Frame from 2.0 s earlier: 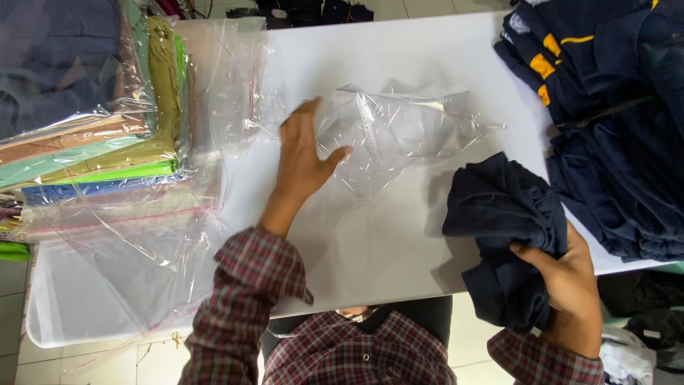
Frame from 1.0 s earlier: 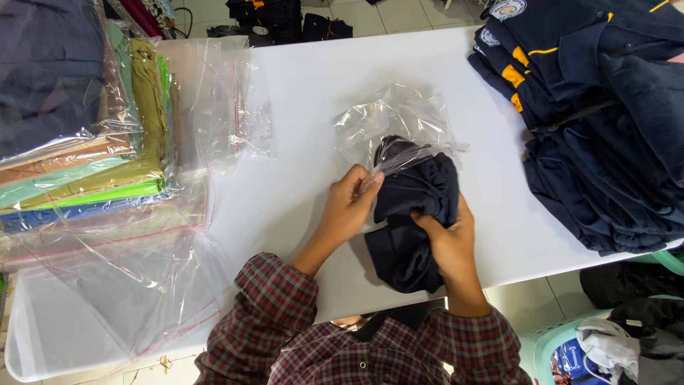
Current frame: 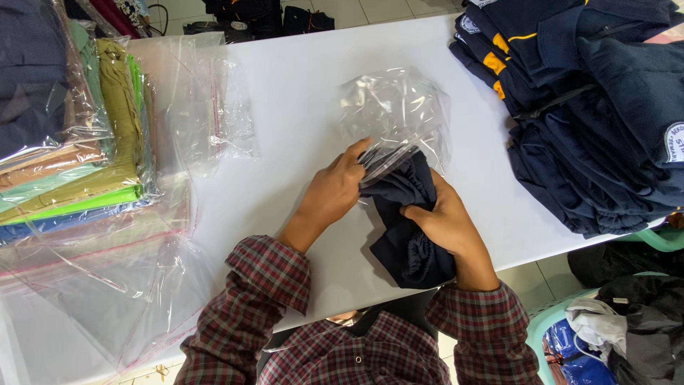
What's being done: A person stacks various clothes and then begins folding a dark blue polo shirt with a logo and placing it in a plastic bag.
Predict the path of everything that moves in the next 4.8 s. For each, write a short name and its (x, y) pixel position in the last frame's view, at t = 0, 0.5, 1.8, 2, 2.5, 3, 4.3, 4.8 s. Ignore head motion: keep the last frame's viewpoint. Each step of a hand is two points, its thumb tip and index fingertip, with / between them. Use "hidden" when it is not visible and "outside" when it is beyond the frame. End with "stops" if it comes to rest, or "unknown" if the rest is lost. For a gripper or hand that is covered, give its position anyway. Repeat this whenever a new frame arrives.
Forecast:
folded dark navy garment: (406, 217) (400, 222) (374, 233) (372, 215) (361, 199) (379, 172) (372, 172) (367, 175)
clear plastic bag: (395, 123) (356, 130) (338, 144) (348, 129) (359, 143) (379, 169) (378, 176) (376, 175)
left hand: (352, 176)/(354, 179) (359, 209)/(339, 187) (352, 198)/(338, 193) (346, 210)/(331, 216) (383, 215)/(395, 215) (371, 252)/(388, 251) (355, 248)/(351, 232) (355, 233)/(321, 197)
right hand: (408, 206)/(403, 176) (396, 211)/(393, 176) (365, 198)/(372, 165) (371, 183)/(378, 152) (355, 180)/(356, 158) (368, 147)/(374, 137) (382, 158)/(399, 148) (357, 147)/(389, 124)

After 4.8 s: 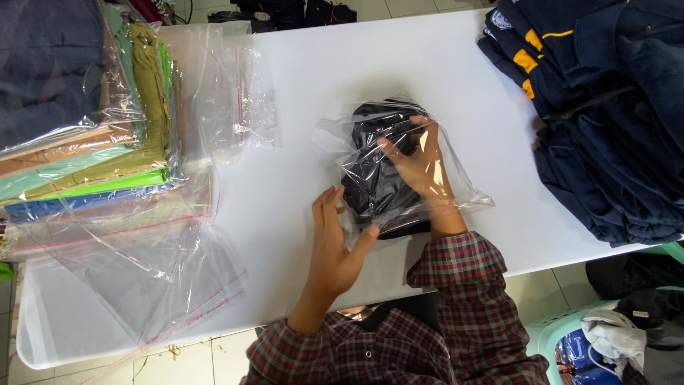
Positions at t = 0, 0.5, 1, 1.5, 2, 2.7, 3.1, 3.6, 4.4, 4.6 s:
folded dark navy garment: (388, 168) (390, 166) (396, 165) (392, 167) (394, 166) (389, 166) (384, 167) (373, 166) (359, 157) (365, 163)
clear plastic bag: (398, 168) (395, 168) (397, 166) (392, 164) (393, 165) (389, 165) (390, 167) (376, 166) (351, 160) (361, 164)
left hand: (375, 224)/(343, 187) (362, 184)/(351, 178) (339, 171)/(348, 172) (338, 172)/(346, 172) (338, 172)/(346, 171) (335, 172)/(343, 170) (335, 168)/(340, 168) (311, 114)/(298, 109) (328, 130)/(318, 111) (368, 235)/(365, 193)
right hand: (380, 139)/(414, 117) (390, 150)/(412, 118) (375, 163)/(401, 117) (384, 172)/(358, 156) (366, 164)/(385, 165) (360, 187)/(356, 179) (359, 175)/(350, 162) (350, 159)/(359, 114) (329, 152)/(331, 117) (332, 151)/(351, 115)

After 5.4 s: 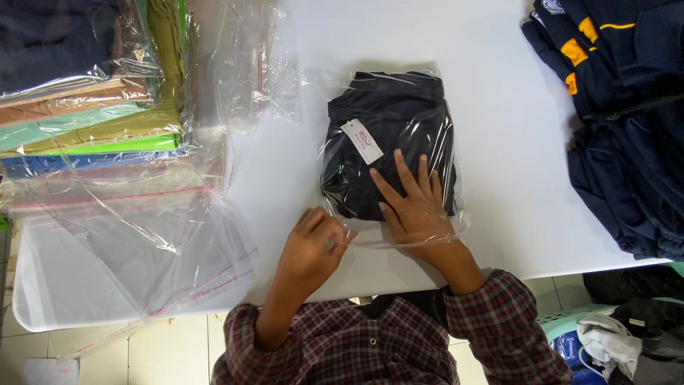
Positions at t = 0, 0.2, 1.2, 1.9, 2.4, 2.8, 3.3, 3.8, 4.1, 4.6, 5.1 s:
folded dark navy garment: (389, 148) (390, 148) (395, 157) (394, 156) (393, 158) (391, 159) (391, 163) (389, 155) (386, 154) (397, 149) (395, 154)
clear plastic bag: (389, 157) (389, 159) (394, 166) (394, 167) (393, 171) (392, 174) (392, 180) (389, 170) (386, 164) (396, 158) (393, 160)
left hand: (346, 230)/(335, 244) (341, 243)/(337, 258) (336, 238)/(332, 262) (352, 267)/(350, 267) (343, 271)/(349, 270) (341, 277)/(348, 279) (328, 126)/(300, 125) (311, 109)/(315, 109) (302, 105)/(310, 107) (333, 98)/(321, 79) (393, 140)/(377, 106)
right hand: (380, 206)/(369, 172) (372, 222)/(358, 191) (430, 241)/(435, 240) (458, 229)/(488, 210) (474, 226)/(488, 235) (475, 235)/(491, 258) (471, 121)/(467, 124) (429, 93)/(441, 93) (427, 85)/(438, 80) (456, 79)/(457, 52) (405, 123)/(399, 99)

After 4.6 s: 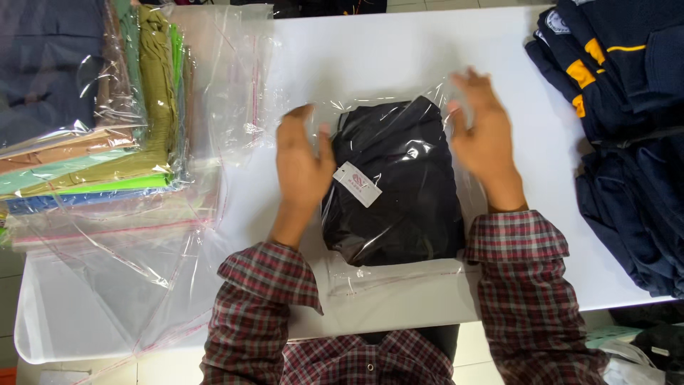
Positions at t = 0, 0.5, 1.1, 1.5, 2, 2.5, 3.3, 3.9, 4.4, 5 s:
folded dark navy garment: (392, 182) (392, 184) (391, 186) (396, 184) (422, 222) (416, 278) (377, 191) (377, 173) (374, 138) (376, 174)
clear plastic bag: (392, 190) (391, 190) (391, 192) (396, 182) (434, 203) (424, 223) (375, 167) (375, 149) (374, 132) (378, 168)
left hand: (326, 132)/(315, 113) (390, 171)/(375, 135) (317, 249)/(352, 237) (345, 247)/(357, 247) (336, 166)/(343, 167) (298, 149)/(321, 155) (367, 214)/(360, 178) (332, 232)/(348, 211) (325, 183)/(298, 178) (362, 227)/(356, 188)
right hand: (453, 110)/(453, 83) (402, 152)/(396, 127) (485, 244)/(458, 235) (478, 231)/(471, 235) (600, 164)/(573, 164) outside/(651, 153) (418, 235)/(411, 202) (439, 219)/(421, 191) (428, 195)/(459, 175) (407, 238)/(410, 199)

